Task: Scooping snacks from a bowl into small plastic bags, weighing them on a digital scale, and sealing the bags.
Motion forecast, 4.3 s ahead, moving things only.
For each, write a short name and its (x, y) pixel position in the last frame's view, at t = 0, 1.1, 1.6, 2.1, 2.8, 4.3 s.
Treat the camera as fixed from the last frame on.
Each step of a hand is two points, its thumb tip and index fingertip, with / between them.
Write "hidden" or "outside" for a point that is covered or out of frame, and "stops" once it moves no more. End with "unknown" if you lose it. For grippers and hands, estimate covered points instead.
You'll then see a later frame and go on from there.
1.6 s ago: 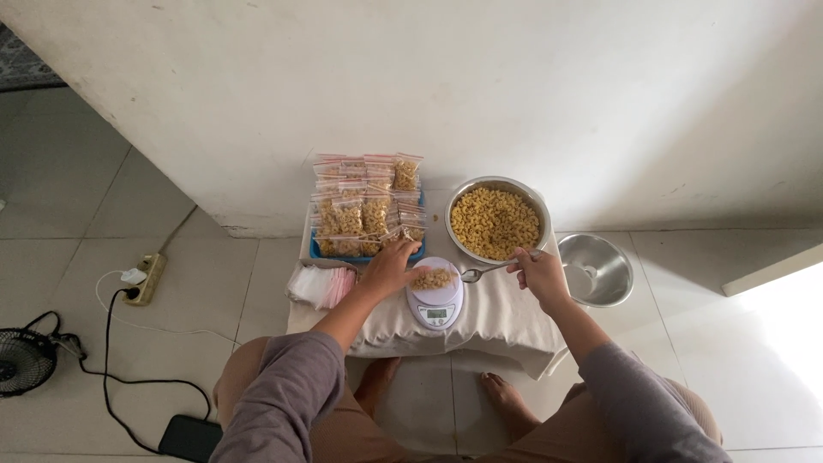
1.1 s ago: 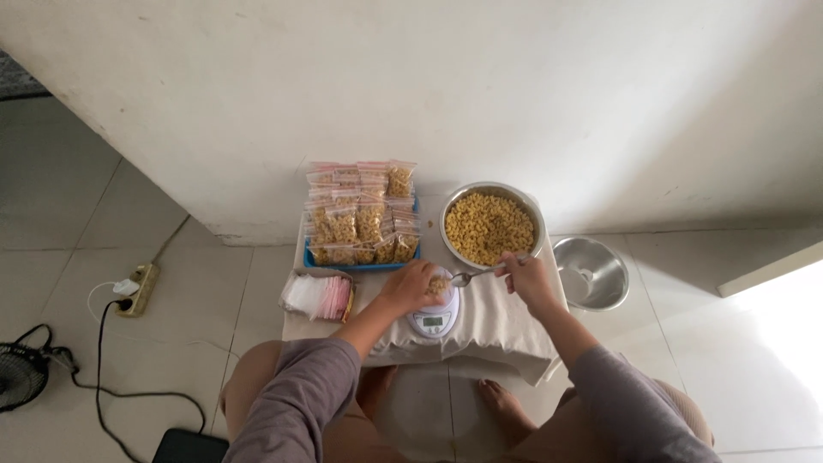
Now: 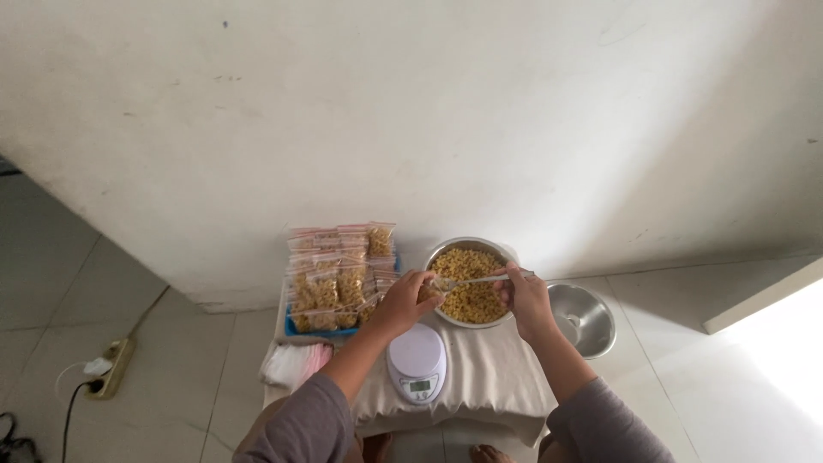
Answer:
small zip bag of snacks: (432, 287) (438, 280) (439, 281) (434, 282) (423, 335) (417, 345)
metal spoon: (478, 279) (482, 267) (483, 278) (501, 262) (521, 262) (499, 290)
left hand: (443, 297)/(434, 276) (448, 289)/(440, 269) (448, 293)/(441, 273) (442, 292)/(434, 272) (433, 343)/(426, 323) (418, 337)/(403, 309)
right hand: (513, 265)/(495, 273) (514, 255)/(499, 263) (517, 265)/(498, 273) (546, 253)/(527, 259) (559, 254)/(541, 259) (537, 273)/(523, 282)

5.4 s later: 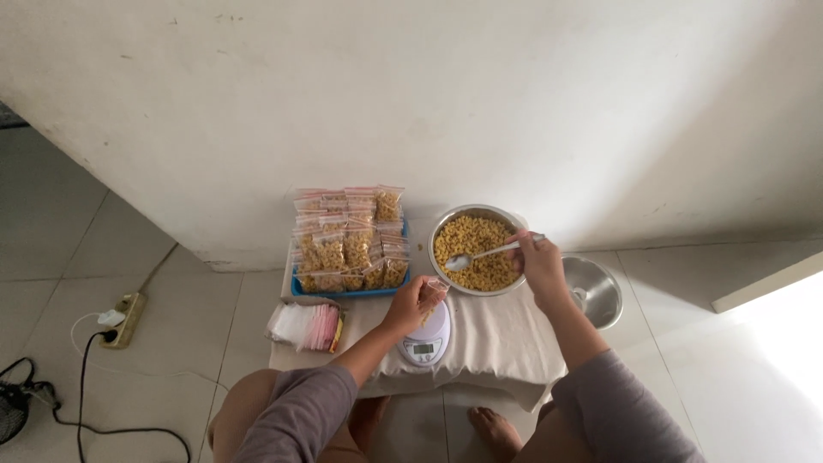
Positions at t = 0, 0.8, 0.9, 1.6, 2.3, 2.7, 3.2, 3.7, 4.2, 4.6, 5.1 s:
small zip bag of snacks: (431, 296) (440, 261) (441, 261) (427, 303) (419, 314) (419, 314) (419, 314) (429, 310) (435, 296) (437, 268) (436, 269)
metal spoon: (487, 253) (488, 249) (490, 249) (530, 234) (532, 251) (526, 255) (522, 256) (511, 259) (486, 262) (478, 250) (481, 250)
left hand: (447, 296)/(436, 288) (454, 271)/(442, 249) (453, 271)/(442, 249) (437, 311)/(427, 291) (411, 279)/(399, 259) (408, 286)/(397, 267) (414, 291)/(405, 272) (441, 327)/(428, 293) (446, 303)/(433, 286) (448, 279)/(433, 261) (444, 278)/(434, 260)
right hand: (526, 230)/(508, 242) (525, 231)/(504, 241) (529, 231)/(507, 240) (566, 224)/(549, 231) (576, 236)/(556, 245) (567, 239)/(547, 248) (564, 239)/(546, 248) (545, 238)/(529, 250) (518, 239)/(503, 251) (501, 237)/(489, 250) (514, 231)/(496, 243)

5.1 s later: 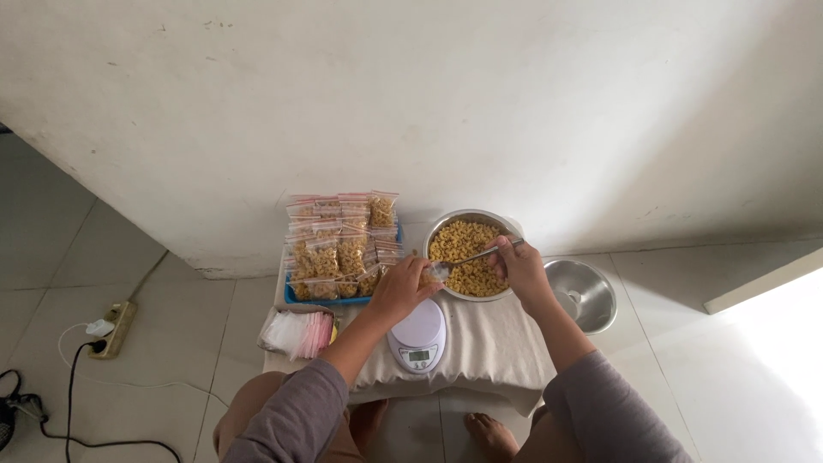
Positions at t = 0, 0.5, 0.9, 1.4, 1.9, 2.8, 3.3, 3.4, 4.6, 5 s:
small zip bag of snacks: (430, 275) (429, 275) (431, 275) (431, 277) (427, 276) (418, 318) (417, 325) (417, 325) (414, 317) (422, 276)
metal spoon: (473, 256) (480, 259) (474, 257) (471, 263) (484, 256) (517, 263) (502, 275) (503, 275) (502, 274) (509, 274)
left hand: (438, 284)/(427, 266) (438, 284)/(426, 267) (438, 285)/(426, 266) (440, 287)/(428, 269) (435, 287)/(422, 270) (427, 319)/(413, 290) (400, 313)/(392, 289) (399, 313)/(394, 289) (431, 313)/(423, 301) (429, 265)/(417, 255)
right hand: (505, 237)/(488, 249) (520, 236)/(497, 248) (503, 236)/(488, 249) (507, 242)/(488, 254) (528, 236)/(508, 246) (552, 249)/(536, 258) (535, 261)/(519, 271) (536, 261)/(520, 271) (514, 248)/(525, 246) (425, 300)/(430, 302)

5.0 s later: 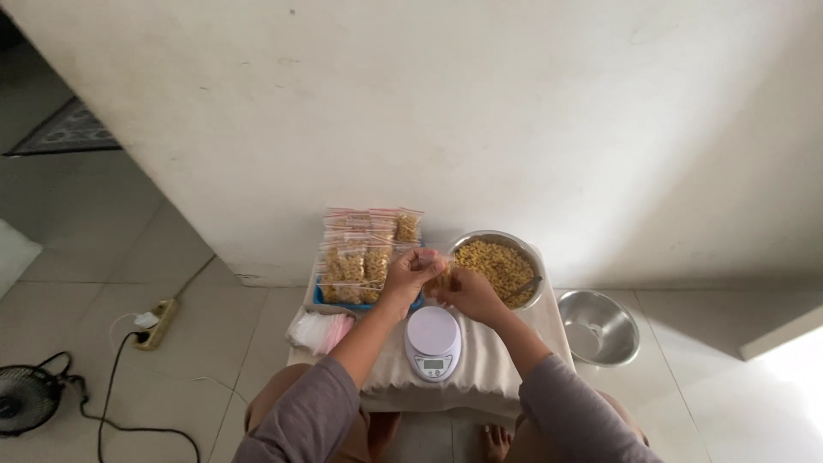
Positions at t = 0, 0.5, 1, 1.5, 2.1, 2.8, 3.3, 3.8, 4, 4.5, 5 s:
small zip bag of snacks: (437, 273) (426, 264) (423, 248) (415, 244) (402, 243) (412, 260) (415, 263) (415, 262) stops
left hand: (445, 264)/(435, 256) (435, 255)/(429, 243) (435, 256)/(424, 247) (423, 256)/(418, 232) (403, 240)/(405, 235) (412, 245)/(414, 246) (417, 247)/(418, 250) (420, 246)/(421, 248) (421, 248)/(422, 249) (419, 248)/(420, 251) (411, 243)/(414, 244)
right hand: (438, 296)/(442, 299) (424, 283)/(427, 273) (420, 273)/(425, 267) (415, 264)/(422, 258) (407, 261)/(409, 252) (417, 245)/(419, 243) (421, 247)/(421, 246) (419, 246)/(420, 244) (421, 247)/(420, 246) (423, 248)/(423, 247) (429, 244)/(428, 245)

